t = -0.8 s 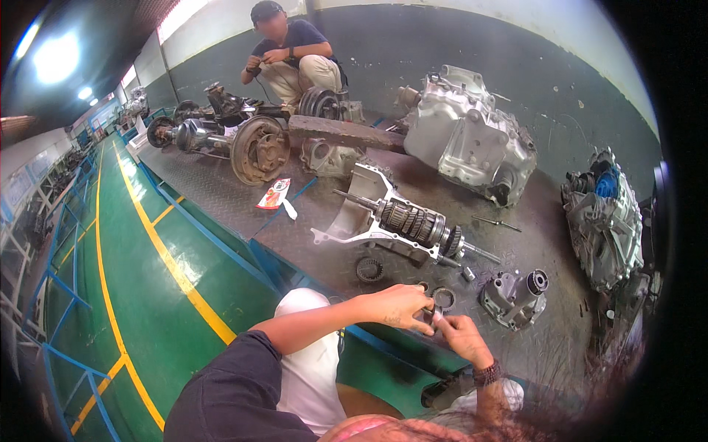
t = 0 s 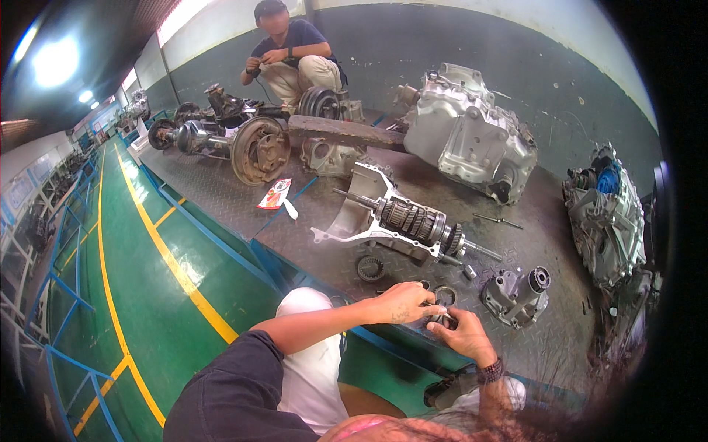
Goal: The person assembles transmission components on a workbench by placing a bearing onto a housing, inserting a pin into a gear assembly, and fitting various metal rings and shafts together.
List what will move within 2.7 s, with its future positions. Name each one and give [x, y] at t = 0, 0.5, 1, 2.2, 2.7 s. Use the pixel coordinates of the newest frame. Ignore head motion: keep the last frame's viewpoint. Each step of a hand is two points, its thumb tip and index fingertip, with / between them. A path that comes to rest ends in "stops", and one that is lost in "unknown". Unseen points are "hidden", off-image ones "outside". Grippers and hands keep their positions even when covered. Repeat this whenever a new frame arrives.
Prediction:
left hand: [442, 311]/[427, 305] [433, 328]/[425, 307] [439, 311]/[422, 306] [432, 329]/[428, 304] [439, 312]/[424, 311]
right hand: [431, 323]/[444, 324] [440, 309]/[443, 328] [424, 327]/[441, 322] [438, 309]/[445, 323] [435, 322]/[438, 327]

